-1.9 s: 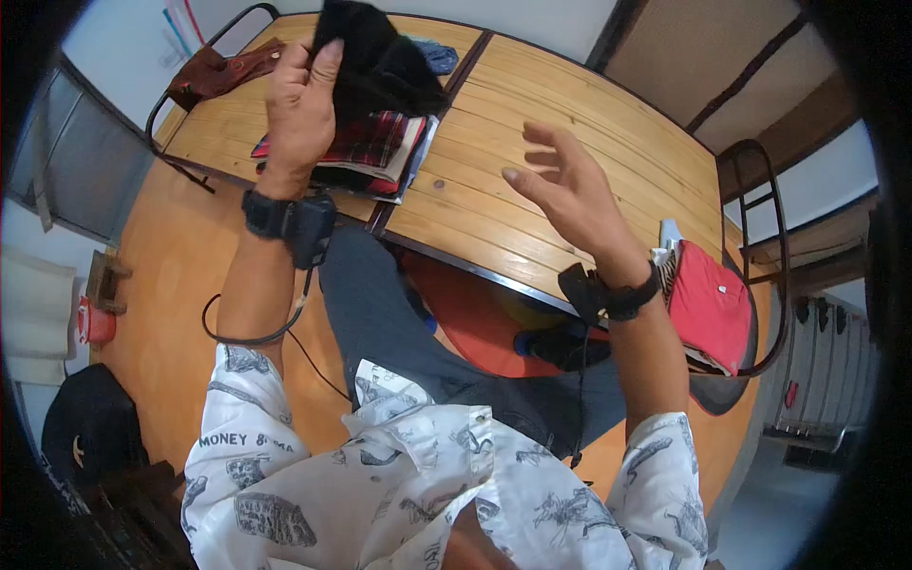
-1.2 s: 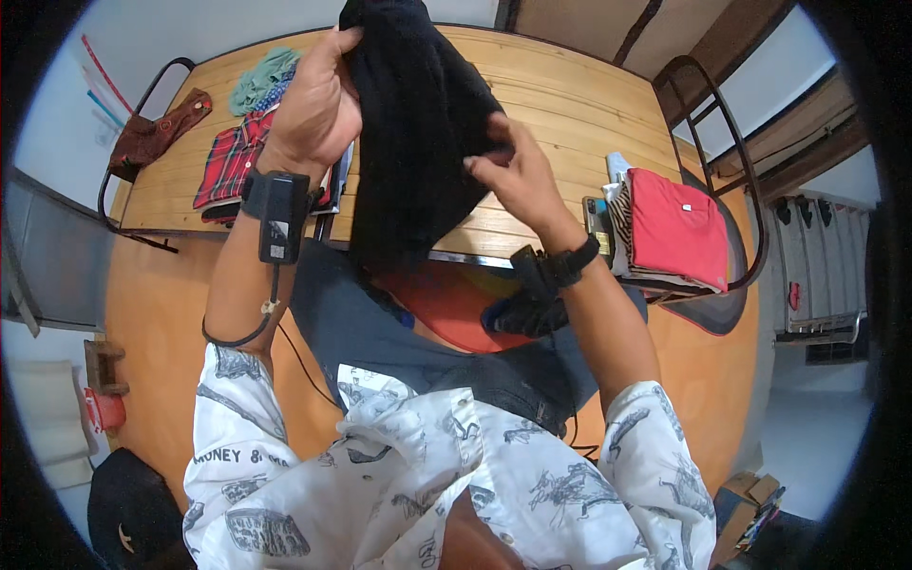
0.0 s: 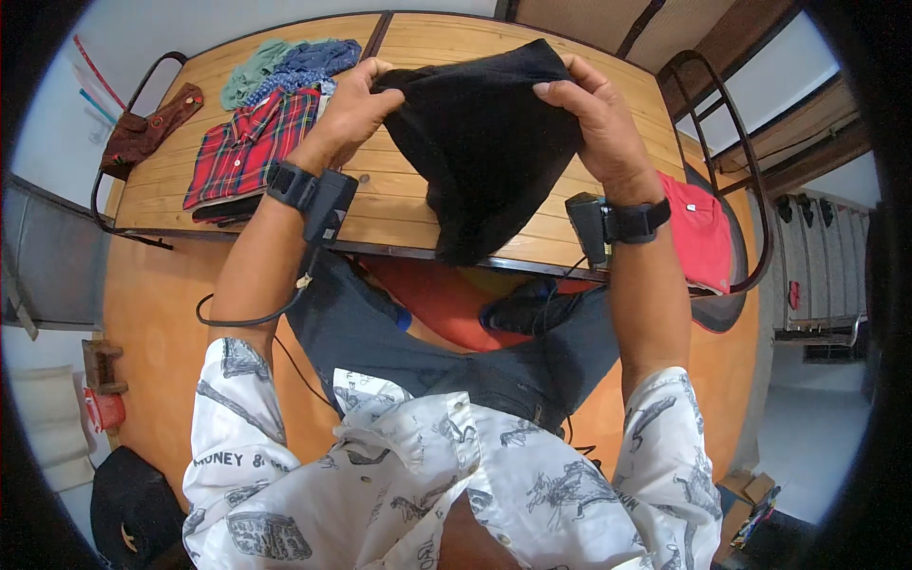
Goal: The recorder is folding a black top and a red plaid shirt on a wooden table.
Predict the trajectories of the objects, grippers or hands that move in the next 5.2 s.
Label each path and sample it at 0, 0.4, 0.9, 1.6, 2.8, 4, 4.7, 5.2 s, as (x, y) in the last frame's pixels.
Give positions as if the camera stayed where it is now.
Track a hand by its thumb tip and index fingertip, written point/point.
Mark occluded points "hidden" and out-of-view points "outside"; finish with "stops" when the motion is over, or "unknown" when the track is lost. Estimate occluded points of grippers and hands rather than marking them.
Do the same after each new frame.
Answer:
black long-sleeved top: (482, 142) (467, 140) (449, 152) (465, 265) (460, 190) (463, 176) (461, 149) (464, 152)
left hand: (404, 96)/(408, 79) (359, 72)/(370, 82) (308, 67)/(325, 61) (260, 210)/(259, 174) (400, 146)/(391, 119) (434, 113)/(423, 86) (491, 219)/(503, 183) (487, 254)/(501, 227)
right hand: (543, 88)/(532, 69) (547, 85)/(544, 67) (542, 171)/(551, 150) (583, 310)/(573, 294) (516, 149)/(523, 129) (497, 120)/(512, 97) (549, 166)/(565, 155) (575, 174)/(582, 166)

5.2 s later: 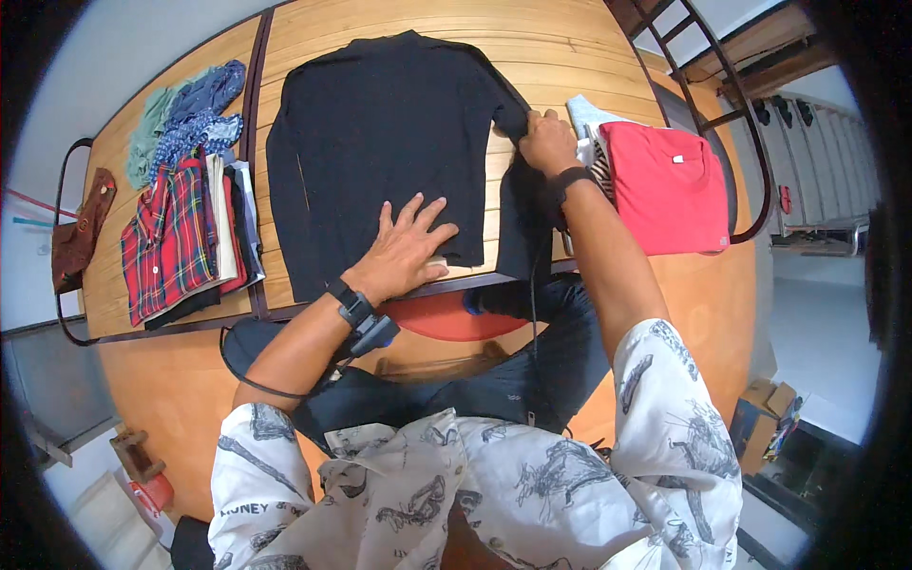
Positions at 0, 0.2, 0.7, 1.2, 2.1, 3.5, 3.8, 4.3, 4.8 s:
black long-sleeved top: (388, 150) (388, 150) (393, 151) (386, 160) (388, 160) (390, 169) (387, 171) (384, 164) (386, 161)
left hand: (443, 267)/(453, 230) (460, 281)/(472, 246) (369, 252)/(353, 209) (345, 262)/(320, 221) (475, 290)/(483, 252) (518, 173)/(550, 193) (548, 204)/(530, 185) (566, 192)/(561, 185) (490, 268)/(484, 244)
right hand: (527, 134)/(533, 122) (504, 131)/(502, 104) (503, 135)/(487, 108) (497, 142)/(482, 120) (526, 225)/(541, 202) (541, 214)/(546, 196) (602, 173)/(601, 153) (659, 128)/(656, 120) (659, 92)/(655, 88)

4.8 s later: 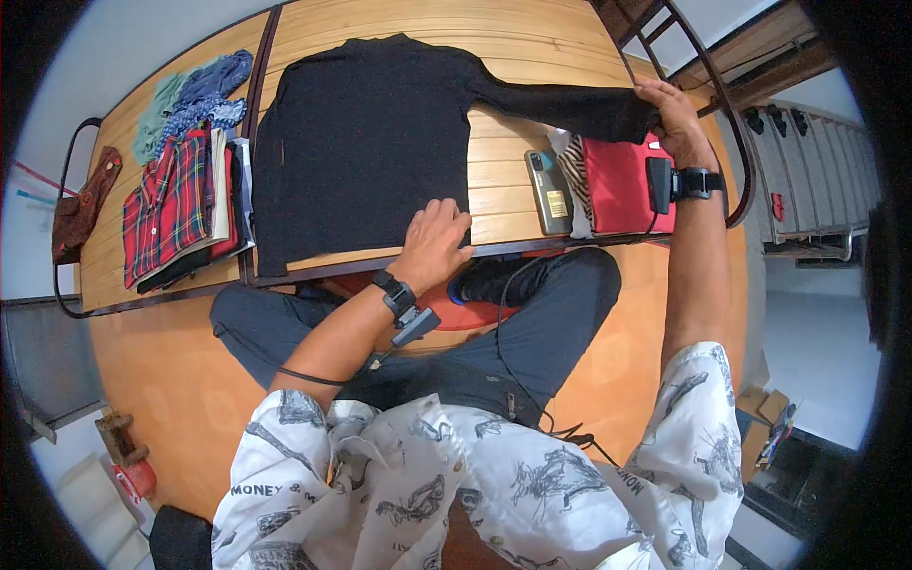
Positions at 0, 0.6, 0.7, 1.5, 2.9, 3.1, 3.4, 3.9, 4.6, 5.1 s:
black long-sleeved top: (376, 142) (377, 143) (378, 142) (367, 144) (352, 152) (355, 152) (360, 154) stops
left hand: (470, 247)/(466, 224) (473, 237)/(468, 229) (470, 238)/(463, 231) (450, 235)/(447, 233) (403, 217)/(395, 211) (414, 170)/(425, 184) (394, 157)/(432, 170) (411, 209)/(409, 203) (406, 221)/(397, 214) (411, 235)/(402, 235)
right hand: (637, 84)/(634, 81) (641, 96)/(642, 94) (644, 95)/(644, 94) outside (448, 28)/(447, 37) (462, 84)/(459, 88) (439, 178)/(449, 162) (434, 214)/(445, 196) (447, 144)/(454, 146) (442, 67)/(451, 77)

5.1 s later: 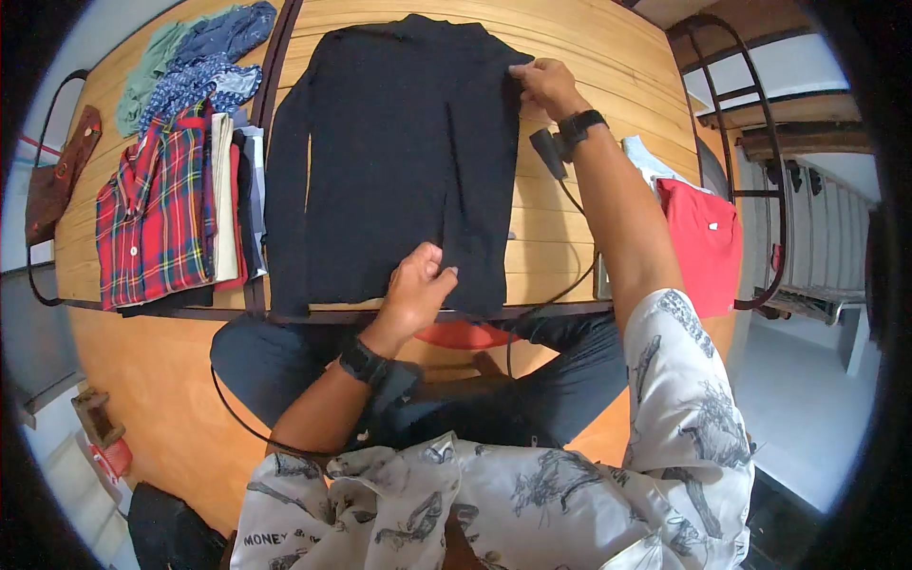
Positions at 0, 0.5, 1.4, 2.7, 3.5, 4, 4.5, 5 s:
black long-sleeved top: (408, 164) (408, 168) (412, 170) (428, 145) (430, 138) (437, 156) (430, 165) (424, 174)
left hand: (453, 269)/(444, 270) (454, 273)/(446, 272) (448, 268)/(437, 269) (516, 321)/(529, 265) (294, 270)/(281, 256) (305, 218)/(306, 221) (325, 192)/(328, 187) (345, 220)/(320, 213)
right hand: (512, 70)/(518, 82) (510, 57)/(520, 73) (521, 53)/(529, 60) (517, 76)/(518, 52) (415, 275)/(412, 246) (329, 268)/(343, 243) (339, 245)/(356, 218) (351, 26)/(356, 41)

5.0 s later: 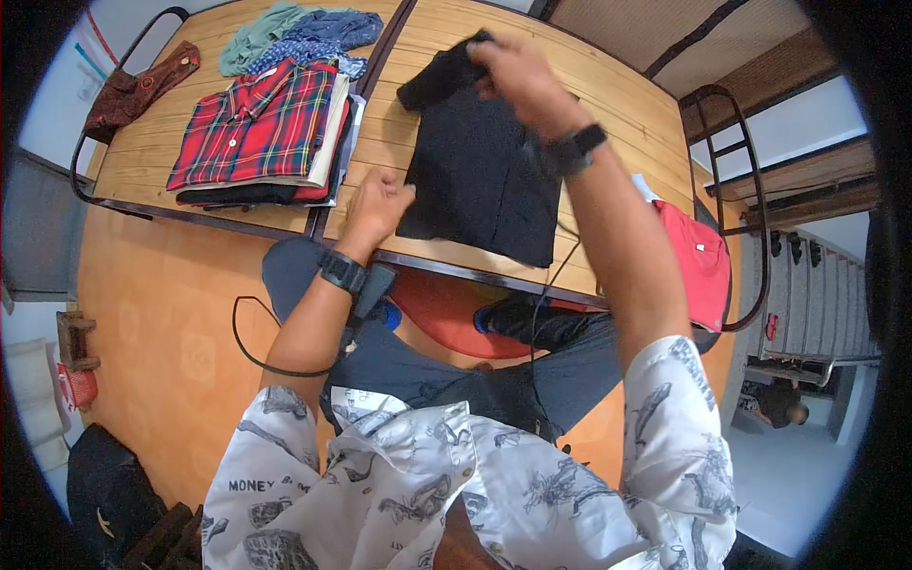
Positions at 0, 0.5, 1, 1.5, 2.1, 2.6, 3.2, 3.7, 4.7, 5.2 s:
black long-sleeved top: (484, 160) (492, 154) (494, 155) (505, 158) (503, 157) (506, 159) (502, 161) (508, 155) stops
left hand: (411, 188)/(389, 181) (409, 208)/(397, 209) (417, 204)/(406, 196) (444, 208)/(440, 197) (454, 215)/(452, 205) (454, 220)/(453, 208) (445, 229)/(435, 223) (441, 198)/(443, 208) (450, 211)/(440, 220) (450, 200)/(440, 203)
right hand: (468, 45)/(465, 57) outside/(551, 0) (611, 22)/(605, 37) (609, 39)/(603, 47) (620, 45)/(619, 57) (623, 46)/(625, 50) (608, 42)/(610, 38) (471, 229)/(472, 225) (494, 222)/(495, 208) (484, 232)/(489, 216)

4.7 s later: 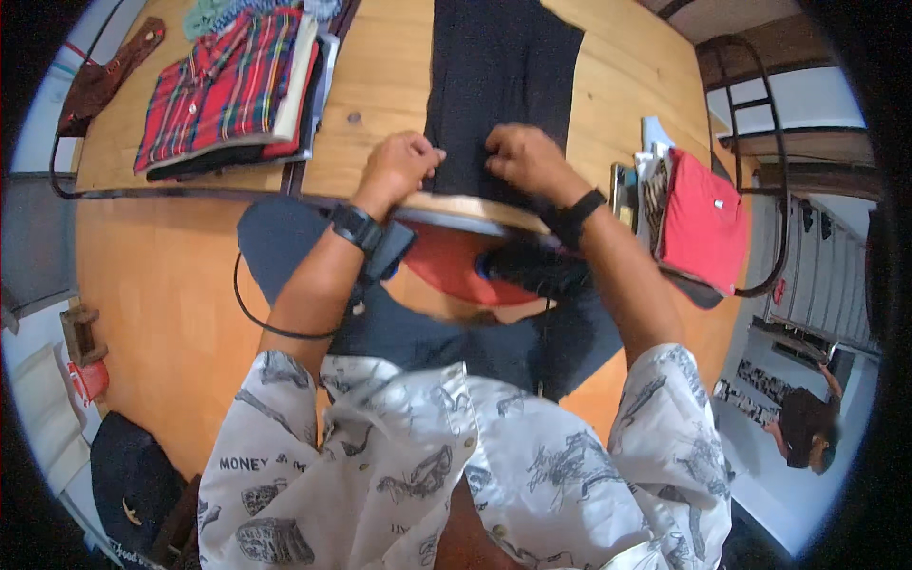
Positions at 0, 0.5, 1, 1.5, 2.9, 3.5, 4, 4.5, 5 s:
black long-sleeved top: (502, 93) (509, 90) (507, 96) (508, 96) (483, 135) (487, 133) (490, 126) (482, 122) (482, 122)
left hand: (444, 154)/(433, 163) (444, 141)/(432, 145) (437, 140)/(422, 138) (427, 193)/(441, 174) (418, 116)/(403, 97) (424, 121)/(420, 111) (434, 125)/(425, 97) (469, 179)/(466, 129) (464, 182)/(457, 124)
right hand: (493, 165)/(495, 149) (483, 175)/(489, 157) (487, 187)/(491, 164) (530, 212)/(532, 201) (553, 139)/(562, 120) (550, 144)/(558, 139) (549, 135)/(560, 132) (512, 163)/(524, 134) (518, 166)/(531, 132)

